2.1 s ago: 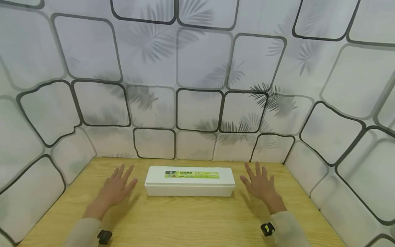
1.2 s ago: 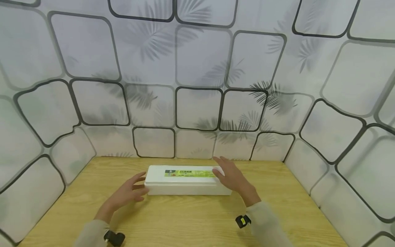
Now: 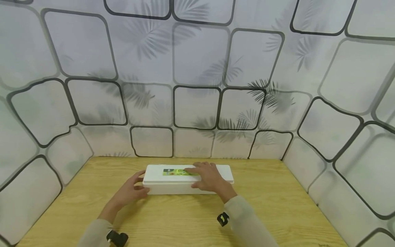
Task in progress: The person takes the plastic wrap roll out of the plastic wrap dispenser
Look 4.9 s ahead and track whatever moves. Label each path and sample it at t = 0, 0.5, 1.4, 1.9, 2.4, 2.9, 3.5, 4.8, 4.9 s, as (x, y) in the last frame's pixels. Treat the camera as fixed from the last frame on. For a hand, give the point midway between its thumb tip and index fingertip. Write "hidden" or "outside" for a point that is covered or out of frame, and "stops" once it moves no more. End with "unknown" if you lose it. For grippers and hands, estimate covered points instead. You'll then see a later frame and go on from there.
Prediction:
white dispenser lid with green label: (188, 174) (189, 172) (206, 170) (217, 171) (225, 174) (233, 172) (249, 169) (274, 174) (276, 175)
right hand: (187, 177) (188, 176) (204, 174) (214, 175) (222, 177) (230, 174) (243, 170) (267, 173) (269, 173)

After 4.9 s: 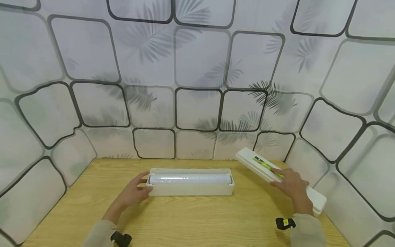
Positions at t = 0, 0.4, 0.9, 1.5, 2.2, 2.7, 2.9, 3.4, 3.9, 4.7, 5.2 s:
white dispenser lid with green label: (278, 176) (286, 182) (293, 185) (296, 191) stops
right hand: (271, 175) (277, 178) (284, 180) (288, 185) (287, 188) unknown

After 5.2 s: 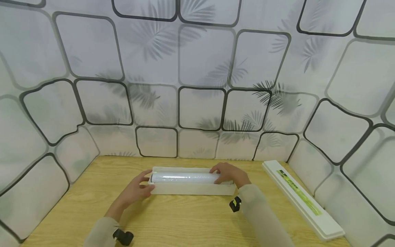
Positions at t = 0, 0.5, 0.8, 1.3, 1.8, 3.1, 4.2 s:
plastic wrap roll: (192, 178) (192, 178) (192, 178) (192, 178) (192, 176) (210, 169) (252, 167)
right hand: (212, 179) (209, 178) (208, 178) (208, 177) (207, 173) (228, 172) (264, 173)

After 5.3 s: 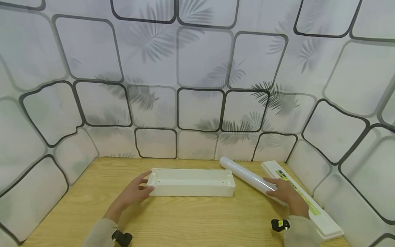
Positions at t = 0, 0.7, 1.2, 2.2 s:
right hand: (265, 185) (265, 186) (265, 184) (257, 178)

